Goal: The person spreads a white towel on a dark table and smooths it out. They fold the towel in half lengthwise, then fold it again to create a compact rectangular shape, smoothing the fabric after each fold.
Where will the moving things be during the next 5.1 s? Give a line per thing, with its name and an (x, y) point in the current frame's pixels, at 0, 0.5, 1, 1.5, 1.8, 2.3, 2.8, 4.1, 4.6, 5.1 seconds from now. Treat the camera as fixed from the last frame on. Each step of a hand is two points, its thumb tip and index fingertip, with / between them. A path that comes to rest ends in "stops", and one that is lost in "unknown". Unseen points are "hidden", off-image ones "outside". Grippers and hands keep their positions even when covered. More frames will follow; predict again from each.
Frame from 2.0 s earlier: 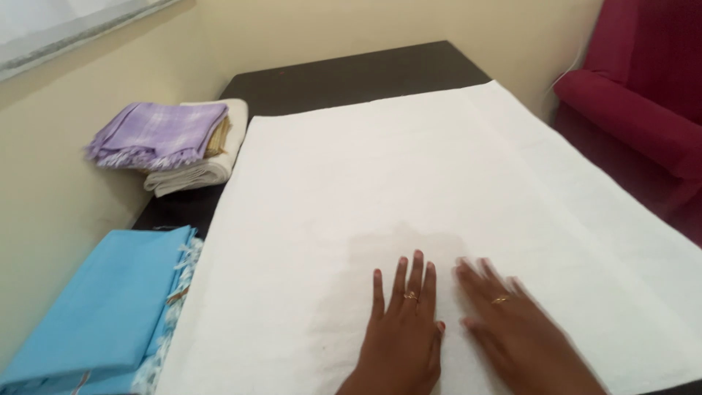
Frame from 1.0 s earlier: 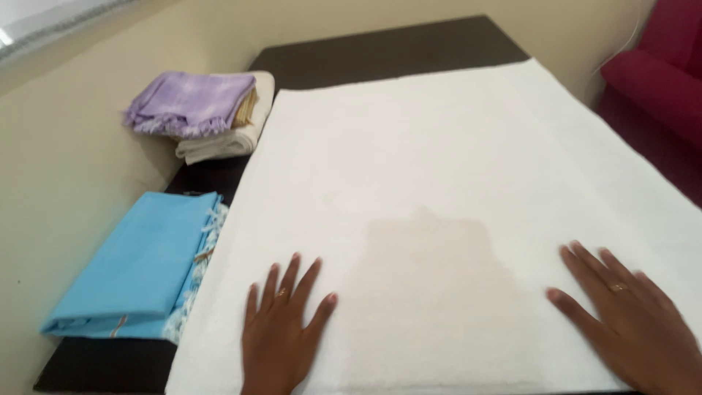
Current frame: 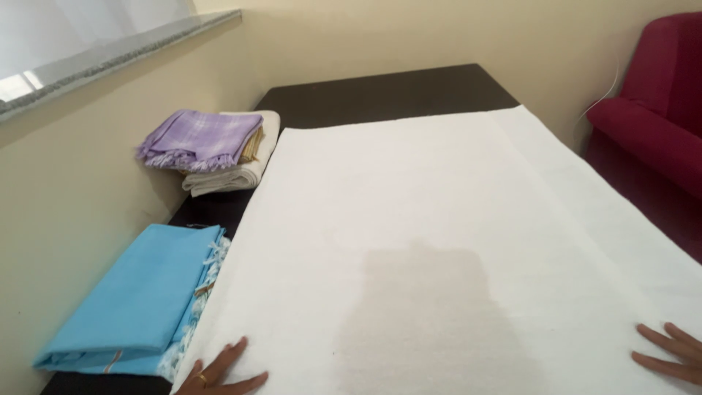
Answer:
large white towel: (422, 241) (421, 221) (402, 199) (402, 192) (420, 188) (485, 192) (485, 194) (388, 199) (385, 209) (417, 205)
left hand: (248, 394)/(263, 378) (252, 254)/(228, 240) (234, 295)/(212, 293) (247, 290)/(248, 269) (360, 252)/(355, 221) (607, 225)/(587, 223) unknown
right hand: outside/(633, 360) (453, 265)/(441, 244) (253, 189)/(251, 185) (256, 183)/(259, 177) (349, 130)/(346, 129) (540, 131)/(537, 125) (521, 152)/(535, 141) (421, 133)/(430, 125) (435, 115)/(429, 101) (458, 144)/(466, 128)

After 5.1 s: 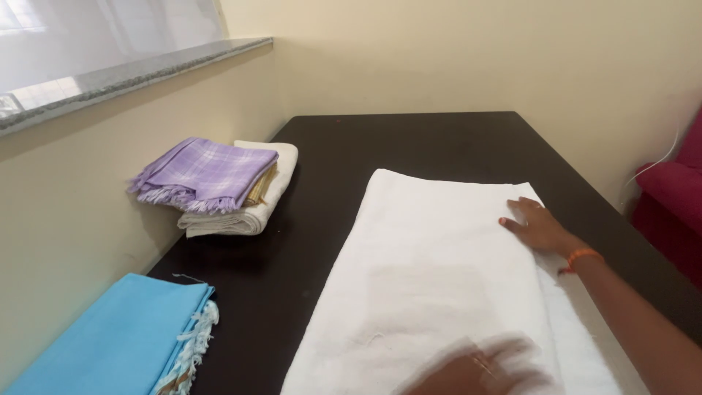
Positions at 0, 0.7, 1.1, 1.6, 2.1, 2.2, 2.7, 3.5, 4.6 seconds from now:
large white towel: (444, 280) (420, 289) (432, 312) (478, 328) (496, 327) (483, 328) (450, 348) (484, 368) (519, 334)
left hand: outside/(488, 379) (397, 267)/(394, 231) outside/(412, 380) outside/(376, 342) outside outside outside outside outside
right hand: (501, 220)/(510, 201) (536, 233)/(551, 215) (549, 258)/(547, 231) (526, 355)/(542, 298) (328, 388)/(329, 296) (274, 385)/(271, 300) outside outside (529, 376)/(514, 364)

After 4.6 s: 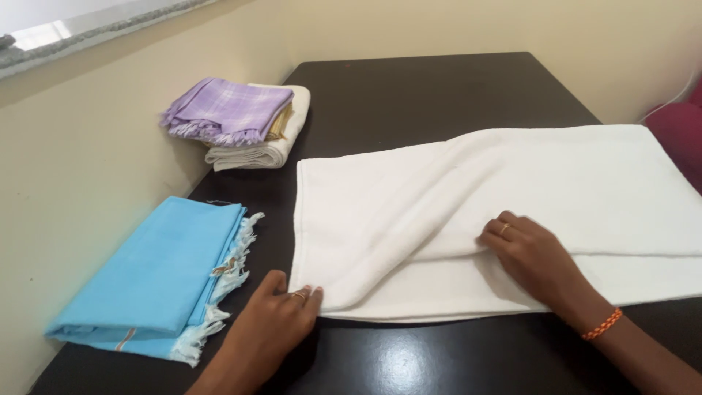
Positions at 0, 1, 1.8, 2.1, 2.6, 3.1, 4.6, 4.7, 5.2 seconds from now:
large white towel: (494, 208) (487, 241) (471, 250) (479, 243) (468, 249) (485, 246) (484, 246) (491, 242) (554, 259)
left hand: (294, 313)/(314, 290) (237, 305)/(251, 283) (382, 328)/(380, 289) (574, 335)/(562, 302) (701, 328)/(700, 321) (521, 324)/(525, 289) (483, 359)/(481, 296) (476, 344)/(480, 297) (438, 258)/(444, 246)

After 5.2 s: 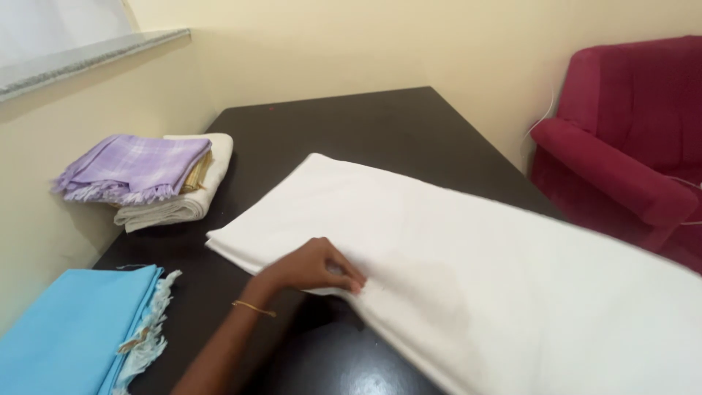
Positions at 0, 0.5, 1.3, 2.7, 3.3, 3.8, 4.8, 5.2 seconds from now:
large white towel: (455, 274) (426, 265) (394, 229) (384, 233) (386, 232) (391, 235) (374, 244) (374, 244)
left hand: (355, 290)/(361, 278) (329, 281)/(317, 219) (308, 269)/(303, 233) (298, 367)/(301, 300) (284, 287)/(295, 288) (319, 202)/(312, 211) (337, 355)/(310, 272) (312, 368)/(316, 331)
right hand: (546, 362)/(531, 331) (463, 303)/(446, 255) (388, 216)/(405, 196) (364, 289)/(369, 326) (302, 367)/(296, 336) (306, 355)/(296, 339) (413, 333)/(419, 275) (456, 370)/(442, 323)

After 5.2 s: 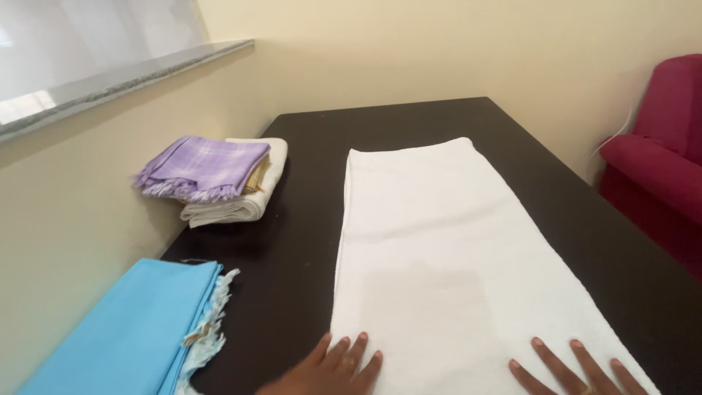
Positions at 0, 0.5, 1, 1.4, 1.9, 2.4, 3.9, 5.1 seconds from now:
left hand: (372, 382)/(374, 341) (453, 232)/(435, 216) (426, 212)/(374, 190) (399, 197)/(375, 175) (436, 210)/(416, 196) (429, 214)/(412, 197) (372, 189)/(354, 179) (433, 220)/(426, 190)
right hand: outside/(519, 351) (450, 224)/(446, 207) (444, 233)/(467, 211) (426, 223)/(436, 204) (433, 212)/(442, 194) (436, 217)/(446, 198) (421, 193)/(424, 178) (435, 198)/(426, 197)

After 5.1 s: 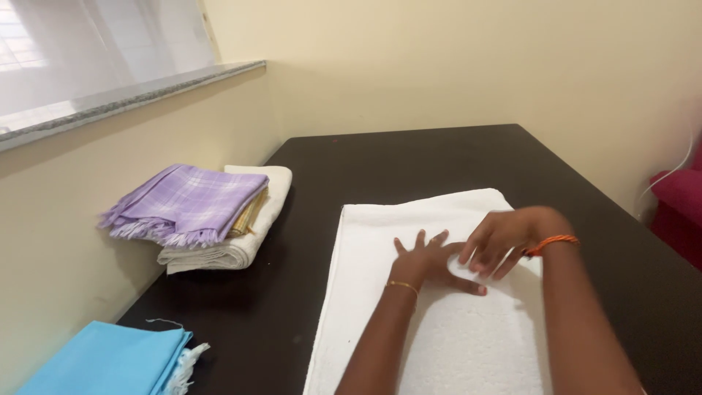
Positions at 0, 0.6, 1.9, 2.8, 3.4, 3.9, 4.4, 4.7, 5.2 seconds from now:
left hand: (479, 294)/(464, 244) (407, 205)/(405, 206) (357, 197)/(352, 202) (437, 226)/(432, 208) (422, 219)/(394, 207) (415, 219)/(389, 205) (432, 231)/(428, 209) (426, 225)/(417, 207) (425, 223)/(391, 206)
right hand: (480, 261)/(466, 257) (474, 251)/(477, 251) (473, 203)/(482, 200) (441, 227)/(438, 210) (469, 214)/(487, 201) (467, 213)/(484, 199) (433, 228)/(434, 211) stops

